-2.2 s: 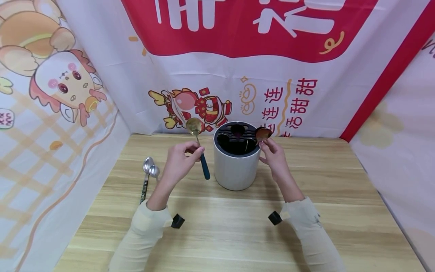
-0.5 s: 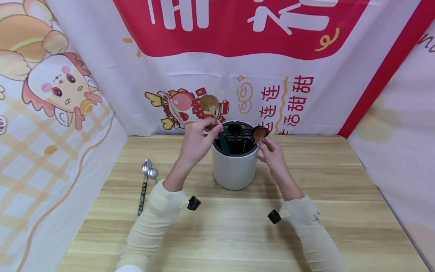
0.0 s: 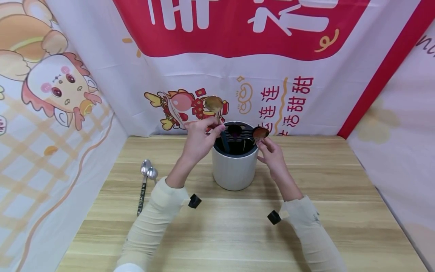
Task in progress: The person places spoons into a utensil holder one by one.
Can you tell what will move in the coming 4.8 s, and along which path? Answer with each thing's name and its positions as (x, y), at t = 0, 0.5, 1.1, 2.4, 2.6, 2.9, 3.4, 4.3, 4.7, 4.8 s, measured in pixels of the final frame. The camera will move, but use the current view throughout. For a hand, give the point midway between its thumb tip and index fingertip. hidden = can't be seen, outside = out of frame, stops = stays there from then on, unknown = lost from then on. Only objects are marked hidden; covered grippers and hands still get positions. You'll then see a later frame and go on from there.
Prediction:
gold spoon with teal handle: (222, 129) (223, 132) (226, 139) (221, 143) stops
left hand: (221, 127) (222, 132) (221, 136) (199, 148) (195, 151) (187, 155) (174, 162) (158, 168) (155, 171) (154, 172)

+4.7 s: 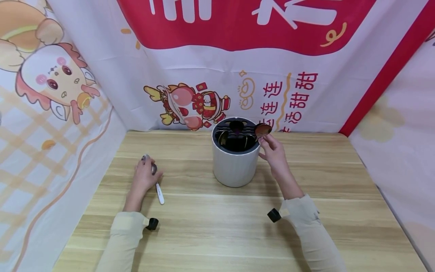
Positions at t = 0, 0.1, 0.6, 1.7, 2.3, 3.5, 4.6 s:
silver spoon with white handle: (157, 184) (157, 184) (157, 182) (155, 187) (169, 183) (186, 179) (206, 161)
left hand: (154, 167) (153, 168) (151, 168) (156, 165) (167, 159) (185, 153) (197, 133)

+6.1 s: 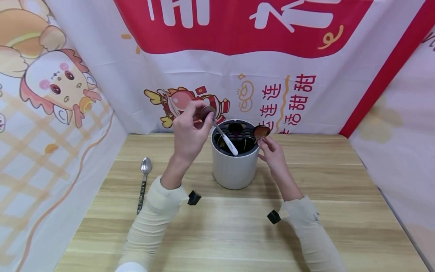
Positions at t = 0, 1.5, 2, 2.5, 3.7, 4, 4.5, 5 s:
silver spoon with white handle: (222, 134) (241, 147) stops
left hand: (207, 109) (222, 131) (200, 141) (177, 155) (143, 174) (141, 178) (142, 184) (143, 189)

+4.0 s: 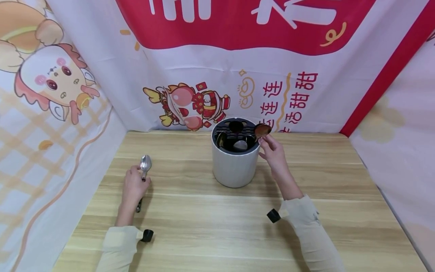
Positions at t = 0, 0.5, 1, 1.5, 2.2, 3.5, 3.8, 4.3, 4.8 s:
silver spoon with black patterned handle: (143, 182) (143, 182) (143, 182) (145, 182) (157, 177) (173, 165) (177, 162) (186, 158) (197, 154)
left hand: (141, 173) (141, 180) (143, 184) (145, 183) (157, 175) (174, 163) (180, 161) (189, 158) (200, 155)

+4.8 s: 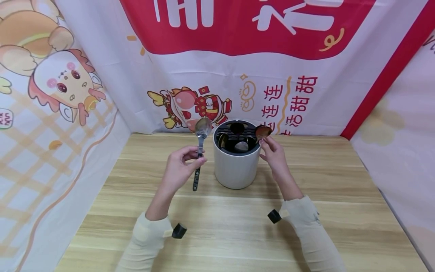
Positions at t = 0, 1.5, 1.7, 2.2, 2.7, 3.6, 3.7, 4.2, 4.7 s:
silver spoon with black patterned handle: (200, 153) (234, 125) (235, 123) (235, 119) (234, 121) (231, 126) (231, 126) (230, 126) hidden
left hand: (202, 155) (235, 129) (236, 125) (237, 120) (235, 122) (233, 125) (233, 125) (231, 122) unknown

